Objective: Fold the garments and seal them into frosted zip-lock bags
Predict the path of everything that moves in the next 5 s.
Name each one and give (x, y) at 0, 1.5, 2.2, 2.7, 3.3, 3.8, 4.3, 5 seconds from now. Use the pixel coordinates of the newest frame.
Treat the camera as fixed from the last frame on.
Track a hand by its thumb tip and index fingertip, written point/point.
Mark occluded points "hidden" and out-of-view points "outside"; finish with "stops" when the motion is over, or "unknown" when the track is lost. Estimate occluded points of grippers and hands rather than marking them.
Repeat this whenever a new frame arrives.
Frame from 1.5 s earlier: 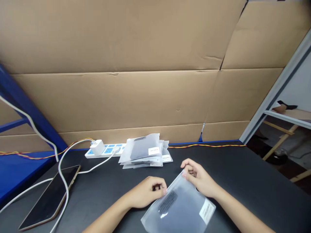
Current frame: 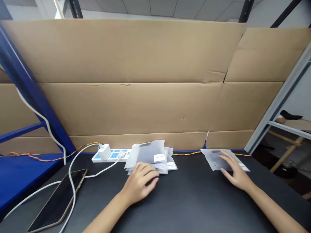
frosted zip-lock bag with white label: (147, 155) (186, 211) (179, 208) (173, 204) (168, 200) (173, 208) (176, 213) (192, 209)
left hand: (155, 178)/(158, 177) (164, 185)/(164, 188) (162, 183)/(158, 190) (157, 175)/(155, 182) (151, 169)/(150, 177) (156, 176)/(156, 183) (160, 181)/(160, 186) (168, 193)/(176, 183)
right hand: (221, 168)/(217, 158) (187, 194)/(189, 197) (181, 195)/(185, 201) (180, 192)/(182, 197) (192, 189)/(200, 193) (186, 193)/(181, 195) (183, 196)/(177, 198) (192, 187)/(194, 185)

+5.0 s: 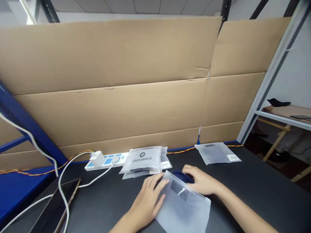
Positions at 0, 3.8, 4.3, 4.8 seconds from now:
frosted zip-lock bag with white label: (185, 206) (183, 160) stops
navy blue garment: (183, 177) (174, 220) (163, 197) (164, 199)
left hand: (162, 193)/(169, 183) (149, 208)/(150, 209) (146, 173)/(148, 177) (147, 173)/(148, 177)
right hand: (185, 184)/(187, 182) (208, 205)/(202, 204) (187, 167)/(186, 170) (188, 167)/(187, 170)

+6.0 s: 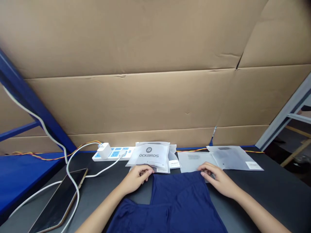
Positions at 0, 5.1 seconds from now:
frosted zip-lock bag with white label: (195, 161) (182, 230)
navy blue garment: (174, 205) (239, 203)
left hand: (154, 170)/(154, 176) (154, 220)/(162, 217)
right hand: (202, 172)/(198, 173) (246, 201)/(243, 188)

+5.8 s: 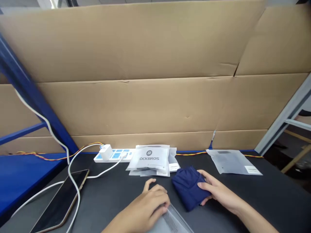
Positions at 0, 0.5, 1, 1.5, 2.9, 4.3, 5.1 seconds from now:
frosted zip-lock bag with white label: (170, 223) (170, 225) (167, 223) (161, 227) (154, 226) (168, 226) (173, 232)
navy blue garment: (190, 187) (190, 198) (188, 201) (184, 209) hidden hidden hidden
left hand: (165, 207)/(169, 214) (168, 198)/(169, 199) (156, 181)/(158, 178) (163, 191)/(161, 195) (163, 190)/(162, 194) (161, 207)/(160, 213) (175, 207)/(173, 212)
right hand: (198, 182)/(193, 174) (195, 199)/(188, 186) (193, 197)/(187, 192) (187, 205)/(182, 199) (172, 229)/outside (189, 206)/(186, 201) (176, 207)/(178, 207)

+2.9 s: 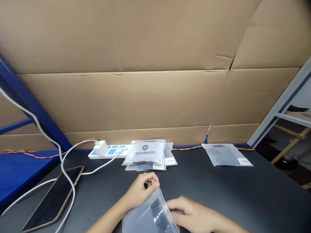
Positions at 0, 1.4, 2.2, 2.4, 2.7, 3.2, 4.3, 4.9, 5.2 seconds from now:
frosted zip-lock bag with white label: (149, 217) (163, 216) (167, 220) (174, 212) (184, 201) (182, 205) (227, 151) stops
left hand: (159, 183)/(157, 188) (156, 200)/(155, 205) (170, 199)/(168, 204) (166, 197)/(163, 203) (155, 197)/(151, 201) (164, 196)/(163, 200) (160, 190)/(163, 193) (161, 201)/(170, 191) (161, 201)/(170, 191)
right hand: (166, 219)/(165, 228) (184, 197)/(180, 193) (171, 198)/(173, 199) (182, 181)/(186, 183) (193, 167)/(197, 171) (191, 173)/(189, 169) (244, 144)/(241, 142) (180, 191)/(170, 184) (180, 191)/(171, 183)

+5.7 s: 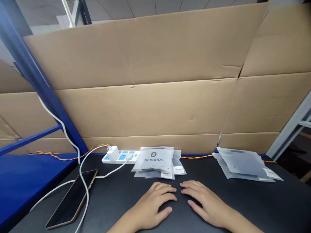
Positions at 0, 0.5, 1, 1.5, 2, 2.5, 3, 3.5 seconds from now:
frosted zip-lock bag with ROCKBROS logo: (154, 160) (154, 160) (154, 160) (173, 181) (200, 223) (185, 223) (169, 207) (176, 216)
left hand: (170, 211)/(180, 202) (170, 212)/(179, 203) (151, 175)/(157, 170) (158, 186)/(167, 182) (175, 201)/(178, 198) (173, 198)/(169, 206) (155, 172)/(154, 179) (171, 192)/(170, 198)
right hand: (190, 202)/(180, 194) (190, 202)/(180, 194) (191, 202)/(181, 194) (200, 174)/(192, 176) (191, 202)/(190, 204) (186, 205)/(191, 215) (198, 200)/(201, 207) outside/(193, 229)

